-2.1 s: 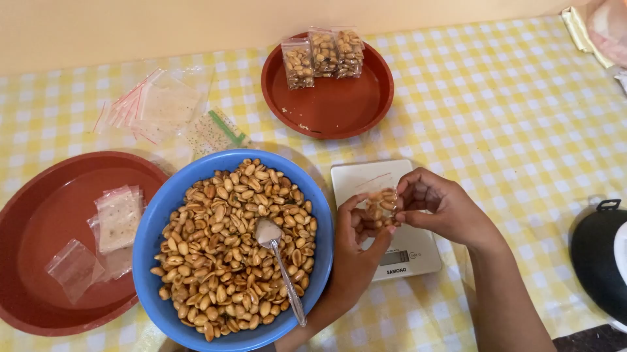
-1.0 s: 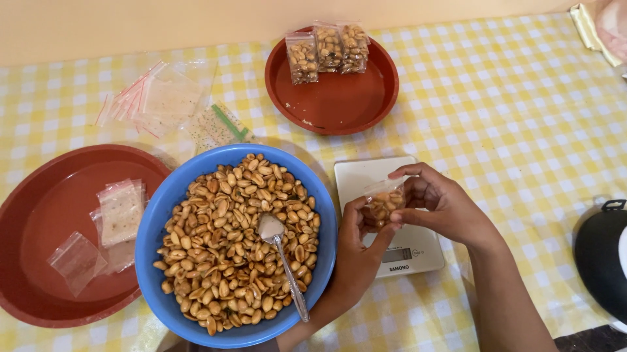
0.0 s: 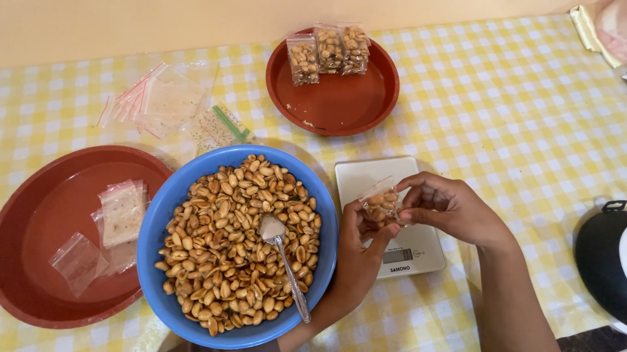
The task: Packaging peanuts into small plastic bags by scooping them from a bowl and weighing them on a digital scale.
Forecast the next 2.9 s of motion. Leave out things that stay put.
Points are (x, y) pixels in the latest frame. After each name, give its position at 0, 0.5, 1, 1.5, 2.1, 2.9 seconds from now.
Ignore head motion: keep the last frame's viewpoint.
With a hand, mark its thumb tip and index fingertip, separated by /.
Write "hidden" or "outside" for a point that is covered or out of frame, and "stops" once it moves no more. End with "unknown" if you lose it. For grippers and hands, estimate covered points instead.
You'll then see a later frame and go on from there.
small zip bag filled with peanuts: (382, 203) (387, 209) (392, 216) (396, 218) (396, 218) (398, 227)
left hand: (395, 226)/(377, 200) (383, 217)/(382, 208) (388, 221)/(391, 219) (390, 223)/(398, 219) stops
right hand: (403, 215)/(394, 193) (409, 207)/(396, 187) (406, 224)/(392, 197) (405, 225)/(396, 197) (394, 222)/(393, 212) (397, 219)/(391, 215)

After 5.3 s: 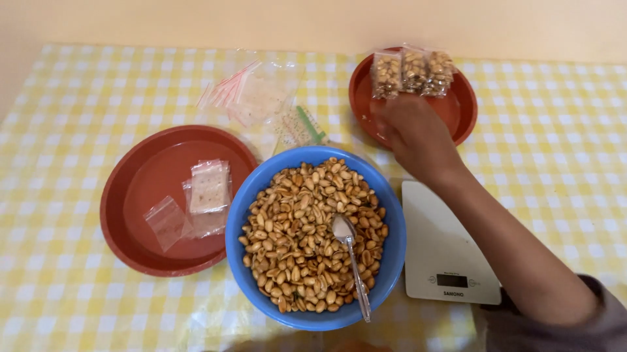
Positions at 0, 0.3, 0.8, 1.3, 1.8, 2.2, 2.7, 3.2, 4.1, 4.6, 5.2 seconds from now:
metal spoon: (354, 262) (354, 262) (349, 269) (369, 273) (382, 270) (375, 272) (369, 271) (366, 283) stops
small clear zip bag: (210, 186) (210, 186) (210, 186) (206, 189) (205, 188) (192, 186) (230, 230) (341, 298) (341, 268) (338, 280) (334, 298)
right hand: (381, 131)/(377, 107) (416, 263)/(378, 245) (368, 332)/(354, 318) (391, 324)/(385, 316) (404, 292)/(399, 286) (391, 304)/(383, 282) (375, 317)/(369, 290) (398, 295)/(395, 281) (354, 302)/(373, 283) (353, 303)/(364, 289) (358, 305)/(366, 302)

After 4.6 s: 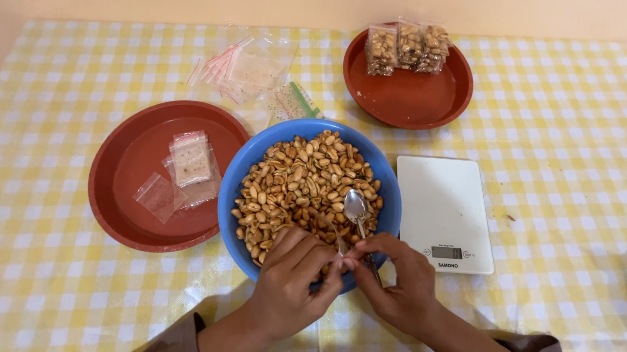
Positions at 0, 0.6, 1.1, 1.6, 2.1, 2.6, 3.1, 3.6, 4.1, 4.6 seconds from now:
metal spoon: (363, 237) (363, 237) (363, 237) (363, 237) (363, 237) (363, 237) (392, 230) (389, 203) (391, 207) (399, 216)
small clear zip bag: (335, 238) (332, 254) (330, 241) (339, 244) (348, 251) (319, 242) (297, 222) (294, 223) (304, 223) (313, 225)
left hand: (341, 257)/(334, 265) (331, 262)/(323, 281) (338, 264)/(326, 249) (312, 240)/(302, 209) (369, 284)/(342, 226) (344, 258)/(321, 214) (317, 229)/(299, 198) (315, 228)/(299, 199) (320, 230)/(306, 200) (328, 238)/(318, 200)
right hand: (351, 262)/(361, 247) (356, 262)/(364, 258) (359, 252)/(349, 246) (380, 249)/(371, 249) (374, 253)/(365, 242) (399, 257)/(372, 255) (405, 253)/(402, 244) (416, 202)/(398, 202) (419, 197)/(402, 202) (435, 208)/(415, 211)

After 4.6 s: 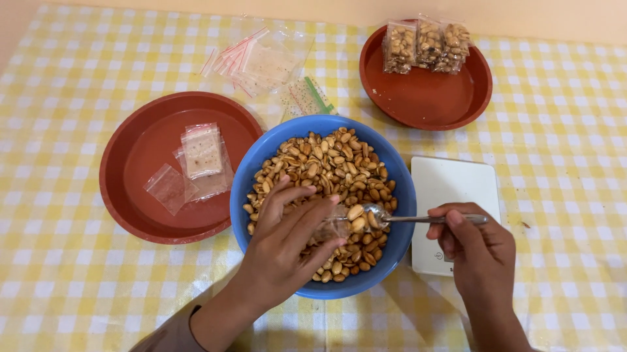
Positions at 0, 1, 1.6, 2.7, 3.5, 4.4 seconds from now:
metal spoon: (416, 219) (411, 243) (382, 224) (367, 234) (413, 237) (369, 255)
small clear zip bag: (328, 225) (327, 228) (320, 222) (317, 223) (332, 227) (333, 239)
left hand: (343, 239)/(336, 200) (343, 239)/(336, 212) (333, 233)/(320, 200) (333, 234)/(320, 200) (345, 244)/(333, 205) (348, 250)/(341, 215)
right hand: (453, 213)/(431, 215) (456, 267)/(437, 253) (407, 224)/(394, 225) (391, 236)/(376, 236) (458, 245)/(435, 239) (390, 276)/(372, 261)

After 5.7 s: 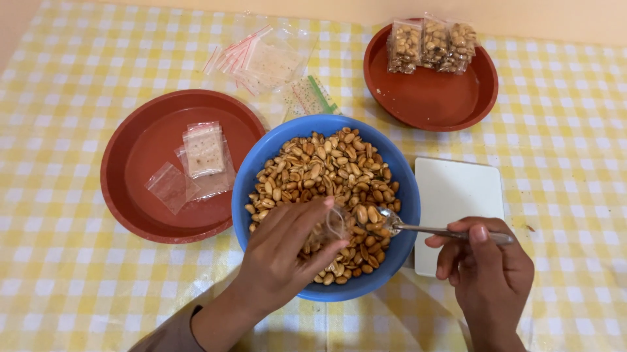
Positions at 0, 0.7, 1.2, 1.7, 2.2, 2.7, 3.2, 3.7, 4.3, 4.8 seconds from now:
metal spoon: (431, 230) (390, 271) (418, 280) (428, 260) (438, 255) (391, 248) (396, 236) (450, 217) (397, 236) (408, 235)
small clear zip bag: (326, 228) (349, 255) (361, 283) (351, 264) (347, 262) (302, 244) (295, 236) (334, 271) (328, 268) (324, 267)
left hand: (347, 240)/(330, 202) (360, 262)/(355, 234) (358, 302)/(366, 244) (360, 285)/(362, 243) (351, 267)/(357, 237) (299, 232)/(312, 217) (264, 204)/(320, 194) (329, 241)/(360, 237) (324, 231)/(355, 250) (320, 229)/(357, 246)
right hand: (476, 225)/(451, 230) (406, 289)/(378, 268) (441, 287)/(422, 281) (482, 287)/(479, 286) (485, 269)/(498, 262) (402, 247)/(404, 236) (410, 230)/(415, 230) (477, 212)/(485, 212) (407, 237)/(412, 229) (442, 228)/(446, 221)

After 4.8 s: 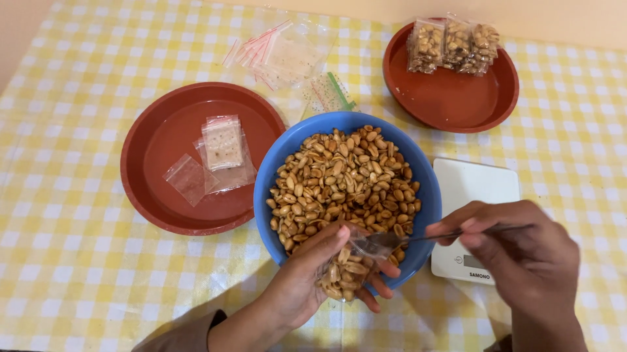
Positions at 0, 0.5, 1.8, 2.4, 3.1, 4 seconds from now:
metal spoon: (436, 237) (410, 224) (434, 245) (450, 253) (594, 187) (589, 184)
small clear zip bag: (348, 266) (321, 240) (348, 272) (359, 270) (513, 269) (500, 205)
left hand: (346, 228)/(381, 246) (297, 208)/(337, 209) (344, 229)/(384, 247) (353, 234)/(400, 250) (537, 274)/(538, 280) (505, 212)/(514, 190)
right hand: (472, 231)/(476, 224) (422, 217)/(420, 210) (463, 249)/(468, 244) (489, 255)/(496, 246) outside (622, 182)/(626, 184)

